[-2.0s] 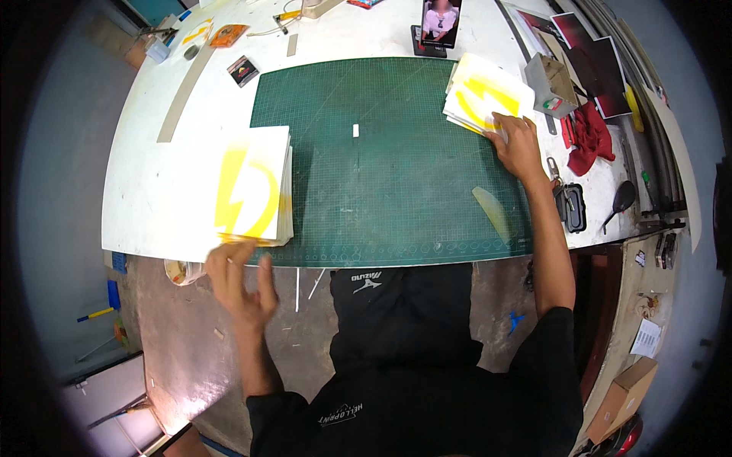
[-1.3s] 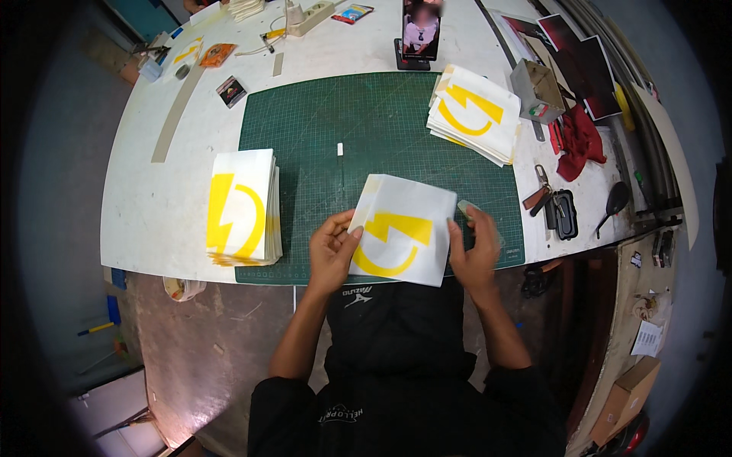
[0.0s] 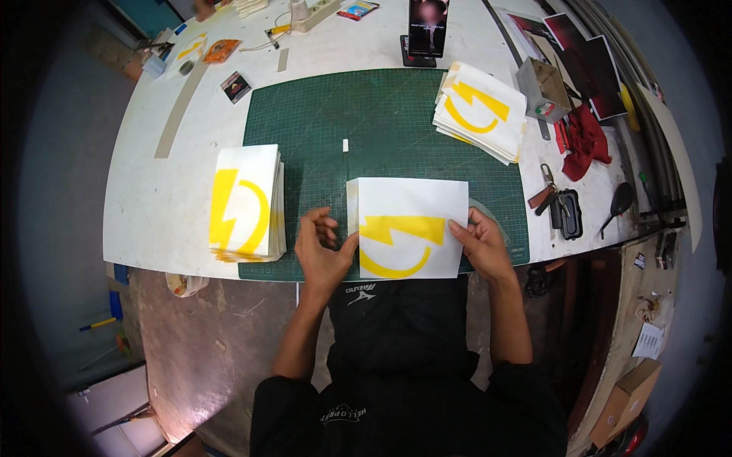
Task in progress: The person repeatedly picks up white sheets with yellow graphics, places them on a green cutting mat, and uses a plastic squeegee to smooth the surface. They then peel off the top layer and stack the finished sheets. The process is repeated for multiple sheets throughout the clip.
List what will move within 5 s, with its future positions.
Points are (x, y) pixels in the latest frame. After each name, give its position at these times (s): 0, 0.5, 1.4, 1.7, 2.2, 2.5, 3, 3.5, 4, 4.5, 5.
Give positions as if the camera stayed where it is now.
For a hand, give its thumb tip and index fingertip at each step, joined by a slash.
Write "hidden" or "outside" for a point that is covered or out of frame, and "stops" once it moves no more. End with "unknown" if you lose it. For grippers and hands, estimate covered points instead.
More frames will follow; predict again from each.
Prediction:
white sheet with yellow lightning logo: (409, 227) (406, 233) (409, 204) (406, 195) (401, 196) (402, 199) (402, 205) (403, 210) (401, 215) (404, 204) (399, 201)
left hand: (351, 234)/(334, 208) (363, 235)/(365, 218) (375, 225)/(370, 182) (369, 223)/(347, 197) (395, 252)/(398, 239) (362, 231)/(332, 199) (386, 259)/(393, 240) (387, 268)/(390, 246) (356, 281)/(338, 251) (383, 277)/(371, 246) (388, 279)/(375, 246)
right hand: (451, 222)/(446, 210) (450, 219)/(440, 216) (442, 231)/(447, 202) (439, 217)/(448, 199) (437, 217)/(449, 198) (437, 218)/(449, 199) (435, 227)/(447, 208) (417, 263)/(416, 247) (398, 276)/(397, 253) (375, 250)/(373, 217) (369, 232)/(368, 191)

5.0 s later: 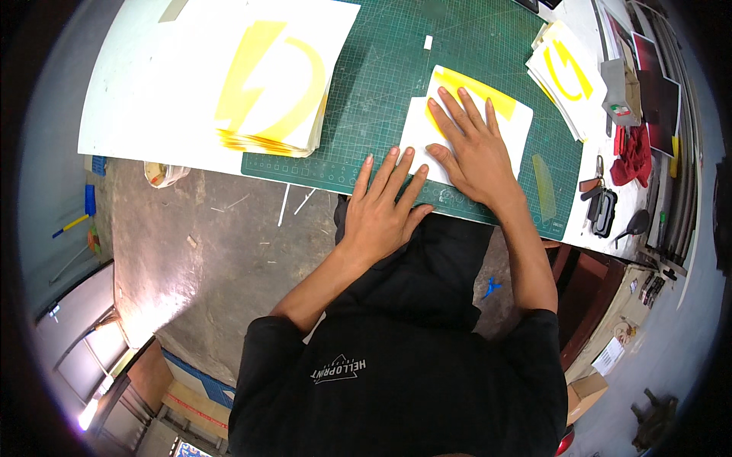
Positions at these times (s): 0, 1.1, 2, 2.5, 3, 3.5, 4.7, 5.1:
translucent yellowish plastic squeegee: (544, 187) (544, 187) (544, 187) (544, 187) (540, 195) (505, 198) (455, 103) (549, 122)
left hand: (426, 209)/(427, 169) (411, 171)/(410, 165) (407, 172)/(425, 103) (399, 173)/(432, 75) (406, 191)/(418, 84) (401, 190)/(417, 82) (419, 189)/(419, 73) (416, 191)/(423, 85)
right hand: (425, 151)/(436, 103) (431, 125)/(433, 95) (431, 122)/(434, 86) (428, 119)/(439, 66) (543, 204)/(553, 200) (502, 216)/(516, 202) (450, 108)/(456, 87) (541, 128)/(553, 117)

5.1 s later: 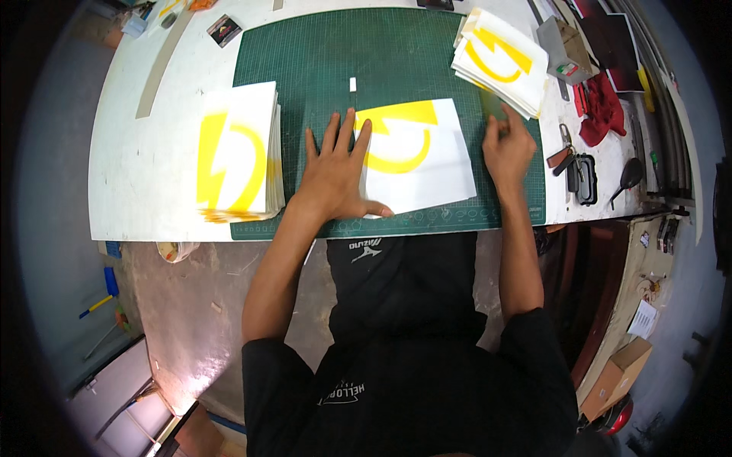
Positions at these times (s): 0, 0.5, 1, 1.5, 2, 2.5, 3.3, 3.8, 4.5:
translucent yellowish plastic squeegee: (493, 112) (501, 144) stops
left hand: (384, 219)/(362, 123) (387, 196)/(386, 166) (385, 213)/(392, 190) (387, 219)/(388, 197) (386, 217)/(387, 197) unknown
right hand: (487, 120)/(496, 105) (438, 180)/(432, 155) (430, 212)/(428, 189) (430, 229)/(430, 198) unknown

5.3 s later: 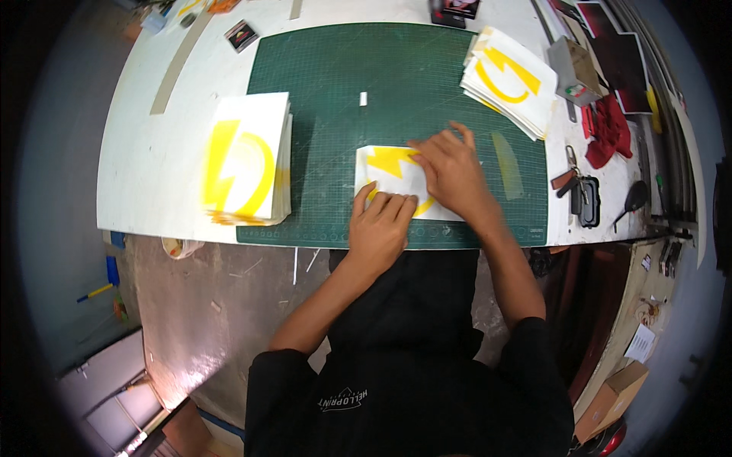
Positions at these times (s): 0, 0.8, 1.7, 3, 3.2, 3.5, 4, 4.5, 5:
white sheet with yellow lightning logo: (414, 182) (416, 182) (415, 183) (420, 185) (421, 180) (418, 177) (414, 172) (416, 166) (231, 94)
translucent yellowish plastic squeegee: (507, 165) (507, 165) (492, 157) (426, 240) (415, 253) (418, 243) (410, 211) (492, 199) (498, 199)
left hand: (401, 220)/(413, 195) (409, 203)/(388, 153) (409, 205)/(383, 155) (419, 165)/(426, 153) (413, 199)/(422, 163) (421, 198)/(417, 163) (412, 226)/(423, 173) (426, 234)/(431, 196) (227, 174)/(232, 163)
right hand: (414, 161)/(411, 148) (456, 172)/(471, 143) (491, 174)/(498, 163) (431, 233)/(424, 215) (432, 270)/(426, 259) (435, 252)/(426, 248) (430, 219)/(422, 204) (502, 210)/(509, 192) (505, 205)/(513, 196)

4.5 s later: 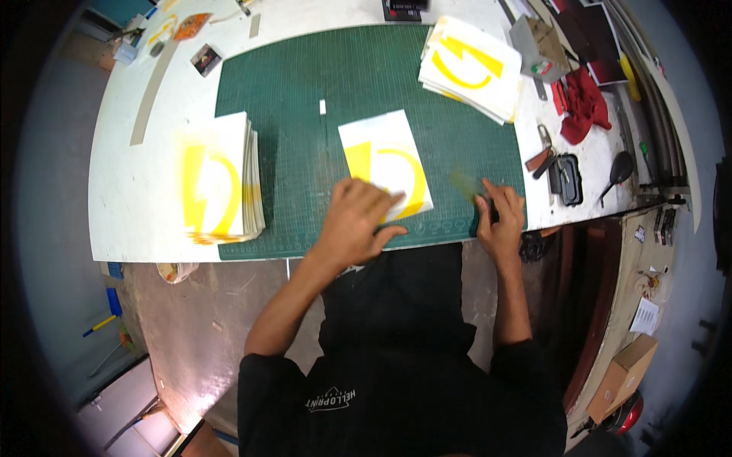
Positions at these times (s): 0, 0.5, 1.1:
white sheet with yellow lightning logo: (384, 165) (193, 117) (218, 177)
left hand: (401, 232)/(402, 193) (198, 192)/(200, 181) (231, 243)/(211, 218)
right hand: (480, 199)/(485, 180) (483, 194)/(490, 184) (479, 108)/(484, 85)

